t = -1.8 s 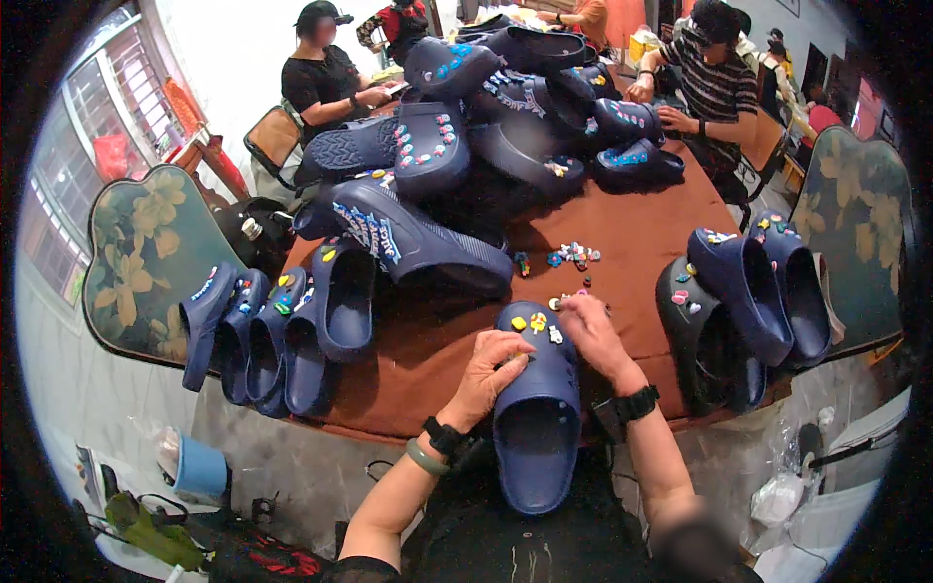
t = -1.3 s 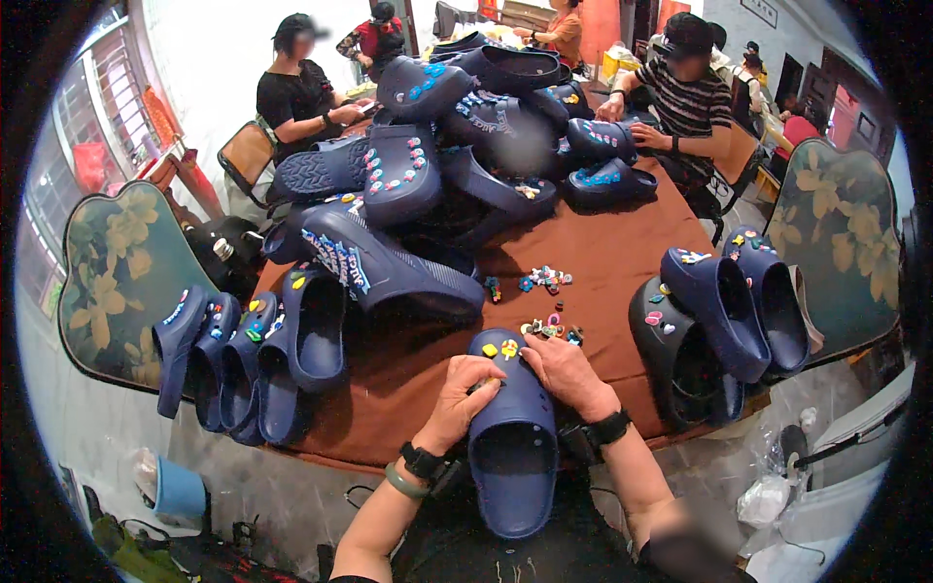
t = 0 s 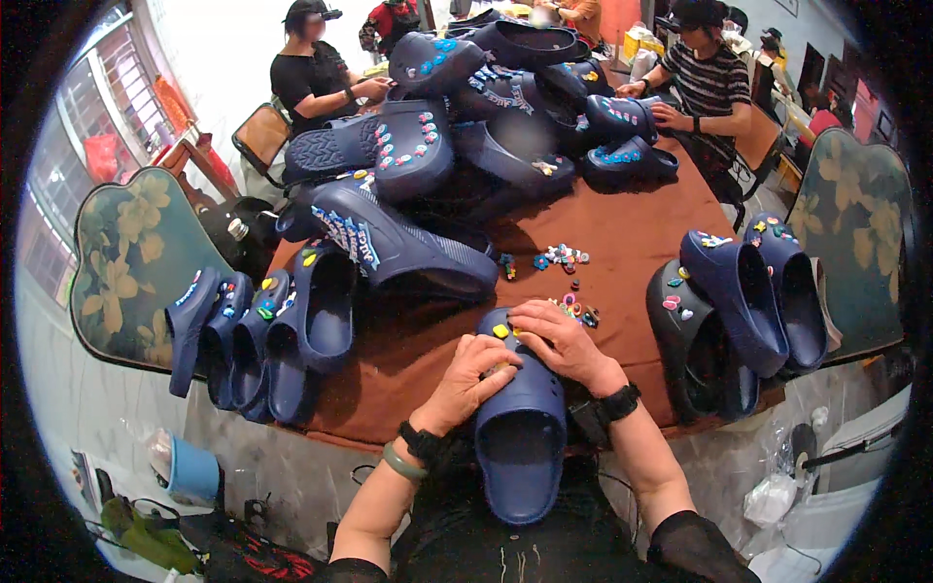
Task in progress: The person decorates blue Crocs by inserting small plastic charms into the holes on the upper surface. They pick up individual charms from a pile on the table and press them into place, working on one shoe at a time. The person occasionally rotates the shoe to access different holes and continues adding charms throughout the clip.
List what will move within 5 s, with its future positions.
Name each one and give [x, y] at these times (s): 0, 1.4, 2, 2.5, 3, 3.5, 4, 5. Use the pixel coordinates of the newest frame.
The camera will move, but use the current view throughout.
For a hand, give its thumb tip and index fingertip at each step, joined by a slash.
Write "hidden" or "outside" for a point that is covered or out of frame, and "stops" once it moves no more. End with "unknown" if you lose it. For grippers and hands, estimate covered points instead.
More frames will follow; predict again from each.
navy blue clog: [519, 415] [501, 411] [499, 412] [500, 416] [509, 414] [511, 411] stops
blue and white Alice banner charm: hidden hidden hidden hidden hidden hidden [575, 330] [541, 300]
left hand: [514, 374]/[509, 368] [491, 309]/[475, 314] [540, 268]/[524, 268] [516, 328]/[500, 314] [523, 327]/[491, 312] [495, 308]/[479, 319] [545, 268]/[534, 277] [538, 310]/[536, 308]
right hand: [523, 334]/[520, 322] [526, 304]/[520, 301] [561, 274]/[549, 278] [547, 282]/[541, 287] [538, 290]/[534, 291] [540, 290]/[533, 293] [591, 264]/[577, 266] [618, 263]/[608, 261]

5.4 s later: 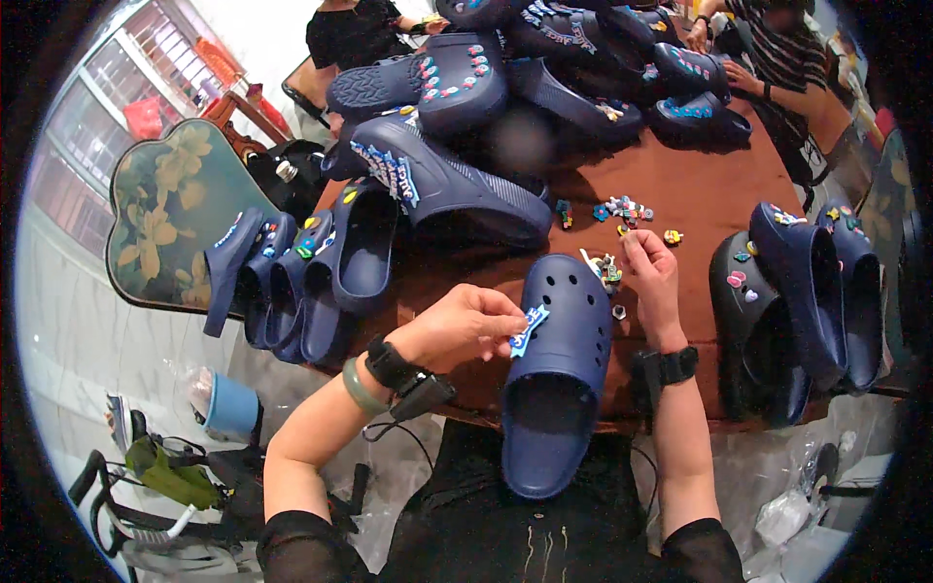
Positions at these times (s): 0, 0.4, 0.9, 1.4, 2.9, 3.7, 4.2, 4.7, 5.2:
blue and white Alice banner charm: [528, 329] [538, 324] [539, 326] [541, 325] [555, 305] stops
blue flower charm: [563, 207] [563, 207] [563, 207] [563, 207] [545, 279] [542, 286] [550, 287] stops
left hand: [522, 316]/[523, 325] [535, 315]/[527, 327] [535, 324]/[523, 324] [533, 320]/[525, 317] [530, 283]/[534, 275] [538, 288]/[528, 266] [543, 291]/[546, 271] [538, 287]/[540, 262] [542, 289]/[548, 266]
right hand: [628, 235]/[621, 244] [619, 239]/[612, 246] [563, 287]/[569, 270] [635, 227]/[626, 233] [615, 230]/[610, 239] [604, 239]/[602, 244] [599, 241]/[598, 245] stops

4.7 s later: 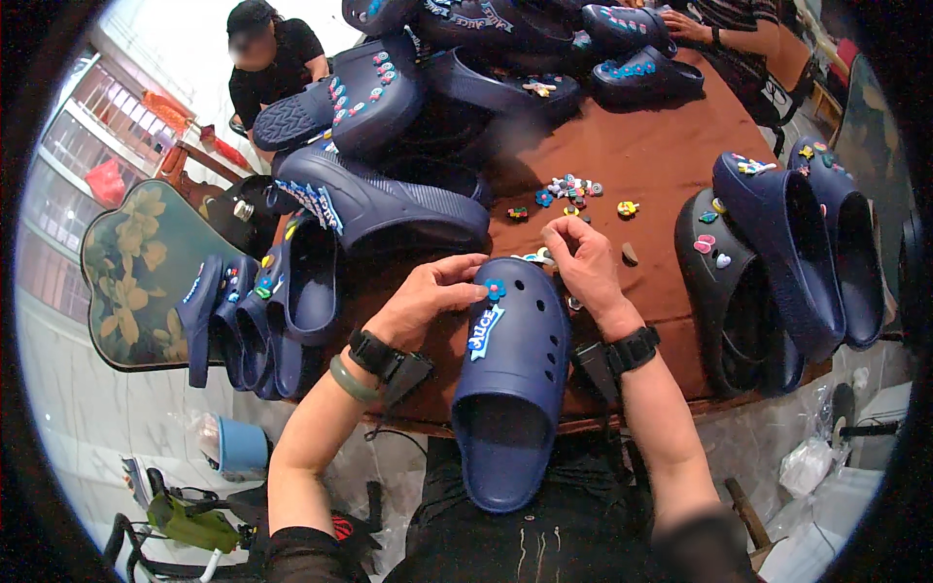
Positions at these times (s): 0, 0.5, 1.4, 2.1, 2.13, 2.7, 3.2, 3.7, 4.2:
navy blue clog: [509, 383] [510, 384] [505, 369] [493, 365] stops
left hand: [483, 291]/[488, 262] [491, 291]/[497, 264] [487, 268]/[485, 244] [547, 193]/[539, 186] [549, 194]/[540, 186] [540, 249]/[542, 248] [520, 269]/[510, 267] [515, 270]/[505, 266] [520, 270]/[514, 262]
right hand: [544, 231]/[545, 235] [541, 234]/[542, 236] [588, 200]/[582, 208] [591, 197]/[583, 202] [592, 197]/[583, 202] [589, 198]/[580, 206] [578, 203]/[573, 212] [551, 262]/[554, 260] [539, 284]/[548, 280]

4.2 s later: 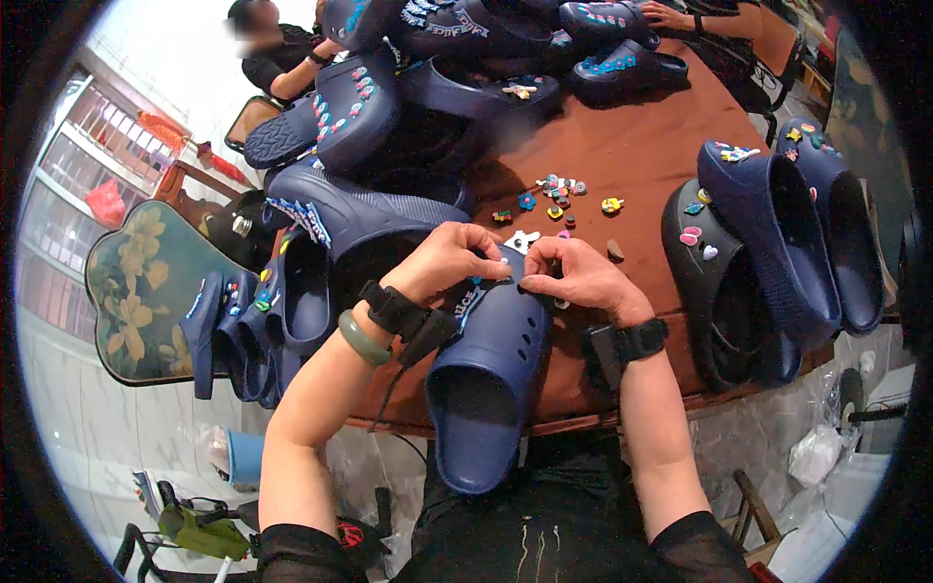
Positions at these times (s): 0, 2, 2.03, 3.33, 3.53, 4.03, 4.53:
navy blue clog: [485, 369] [542, 385] [542, 385] [536, 385] [537, 383] [532, 388] [524, 390]
small grey bunny charm: [504, 264] [498, 286] stops
left hand: [505, 273]/[499, 265] [563, 248]/[566, 230] [562, 250]/[566, 232] [536, 344]/[541, 315] [527, 329]/[539, 310] [524, 320]/[538, 308] [518, 316]/[526, 311]
right hand: [524, 286]/[533, 282] [582, 201]/[580, 211] [581, 201]/[580, 211] [563, 210]/[567, 221] [562, 211]/[566, 222] [555, 215]/[560, 226] [545, 226]/[551, 236]

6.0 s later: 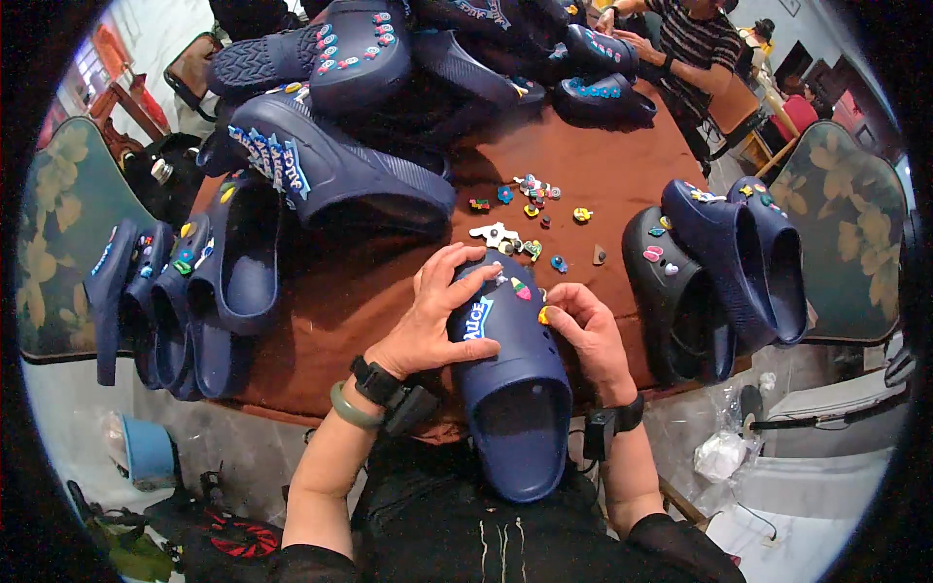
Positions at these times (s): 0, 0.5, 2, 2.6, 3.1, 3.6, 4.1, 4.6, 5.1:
navy blue clog: [510, 375] [521, 374] [496, 373] [497, 373] [500, 377] [500, 372] [491, 354] [496, 277] [486, 281]
brown oblong charm: [599, 255] [599, 255] [558, 346] [553, 356] hidden hidden hidden hidden hidden
left hand: [496, 353]/[494, 270] [504, 353]/[504, 278] [482, 347]/[486, 285] [482, 353]/[490, 288] [535, 401]/[572, 361] [511, 375]/[552, 362] [512, 366]/[545, 352] [506, 353]/[532, 336] [474, 335]/[507, 320]
right hand: [549, 310]/[541, 306] [560, 330]/[550, 320] [560, 332]/[549, 336] [554, 354]/[549, 347] [550, 355]/[545, 339] [540, 344]/[534, 337] [532, 301]/[525, 301] [517, 277]/[513, 281] [503, 270]/[497, 279]

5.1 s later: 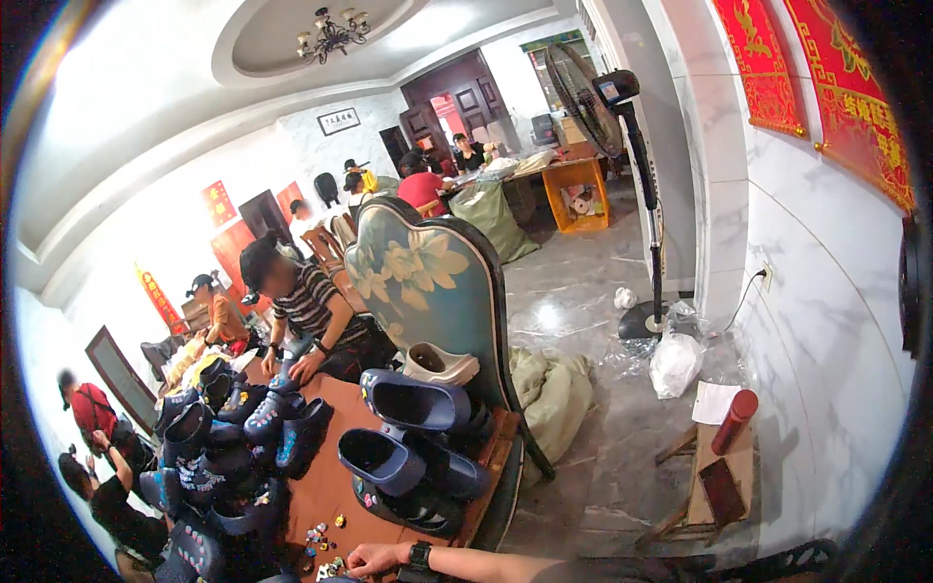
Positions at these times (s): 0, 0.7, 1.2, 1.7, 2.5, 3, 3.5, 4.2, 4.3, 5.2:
navy blue clog: outside outside outside outside [324, 566] [409, 376] [390, 364] stops
brown oblong charm: hidden hidden hidden outside [286, 530] hidden hidden hidden hidden hidden
left hand: outside outside outside outside outside/[294, 564] [388, 365]/[366, 340] [399, 399]/[373, 375] outside outside outside
right hand: [349, 576]/[359, 580] [352, 582]/[362, 582] [368, 575]/[374, 574] [369, 576]/[377, 575] [359, 570]/[369, 576] outside [355, 579]/[361, 578] [381, 552]/[386, 551] [382, 550]/[388, 550] [381, 540]/[389, 540]

